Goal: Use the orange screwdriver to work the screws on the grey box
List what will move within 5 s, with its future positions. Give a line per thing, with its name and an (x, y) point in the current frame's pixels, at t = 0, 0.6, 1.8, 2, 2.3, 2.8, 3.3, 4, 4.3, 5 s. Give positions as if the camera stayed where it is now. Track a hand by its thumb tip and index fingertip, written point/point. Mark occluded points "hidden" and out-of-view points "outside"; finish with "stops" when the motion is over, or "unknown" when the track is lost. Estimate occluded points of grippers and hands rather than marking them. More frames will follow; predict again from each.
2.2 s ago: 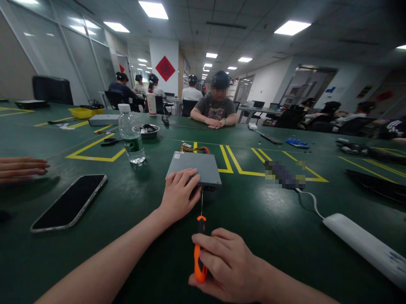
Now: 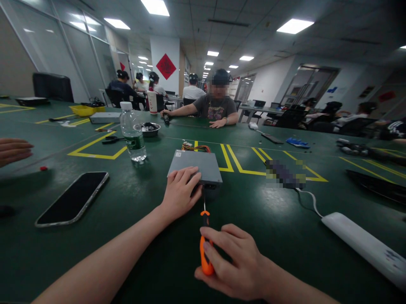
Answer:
orange and black screwdriver: (206, 230) (208, 230) (211, 232) (210, 232) (215, 229) (211, 231) (219, 232) (231, 231) (232, 231) (229, 232)
right hand: (201, 271)/(203, 252) (211, 250)/(207, 233) (205, 248)/(212, 229) (211, 250)/(211, 233) (212, 247)/(216, 229) (208, 248)/(214, 229) (217, 249)/(221, 231) (231, 248)/(234, 231) (233, 248)/(235, 232) (229, 249)/(232, 233)

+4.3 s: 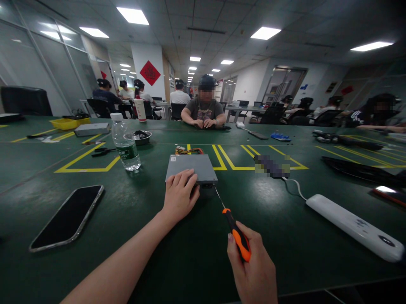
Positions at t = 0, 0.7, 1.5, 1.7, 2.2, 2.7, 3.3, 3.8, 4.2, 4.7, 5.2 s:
orange and black screwdriver: (232, 223) (229, 224) (232, 220) (231, 222) (233, 221) (232, 222) (233, 220) (229, 224) (230, 224) (231, 221) (221, 221)
right hand: (233, 238)/(234, 224) (230, 239)/(231, 225) (231, 239)/(228, 223) (231, 240)/(229, 222) (236, 238)/(234, 221) (230, 238)/(231, 222) (235, 239)/(236, 222) (226, 239)/(229, 226) (231, 241)/(231, 222) (234, 239)/(236, 222) (225, 237)/(225, 223)

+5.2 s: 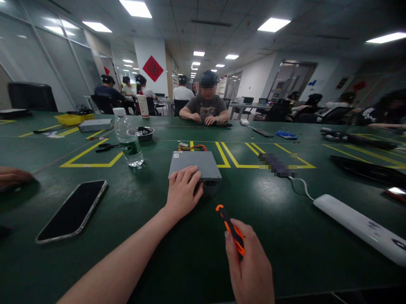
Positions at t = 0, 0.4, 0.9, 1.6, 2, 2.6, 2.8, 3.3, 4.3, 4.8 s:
orange and black screwdriver: (226, 220) (225, 220) (218, 221) (217, 221) (215, 222) (216, 223) (212, 223) (215, 222) (219, 222) (220, 222)
right hand: (230, 236)/(229, 222) (226, 236)/(226, 221) (221, 242)/(214, 227) (220, 243)/(215, 224) (209, 244)/(213, 224) (211, 246)/(215, 223) (215, 245)/(213, 226) (215, 243)/(215, 223) (219, 241)/(223, 224) (221, 240)/(222, 221)

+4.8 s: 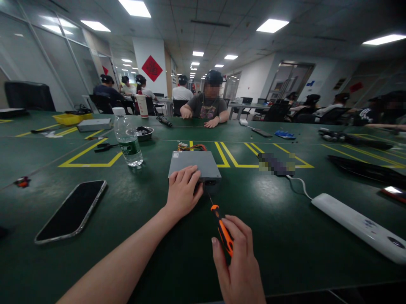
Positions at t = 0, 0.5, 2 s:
orange and black screwdriver: (219, 220) (218, 220) (235, 220)
right hand: (221, 239)/(222, 220) (222, 238)/(222, 221) (239, 238)/(238, 223)

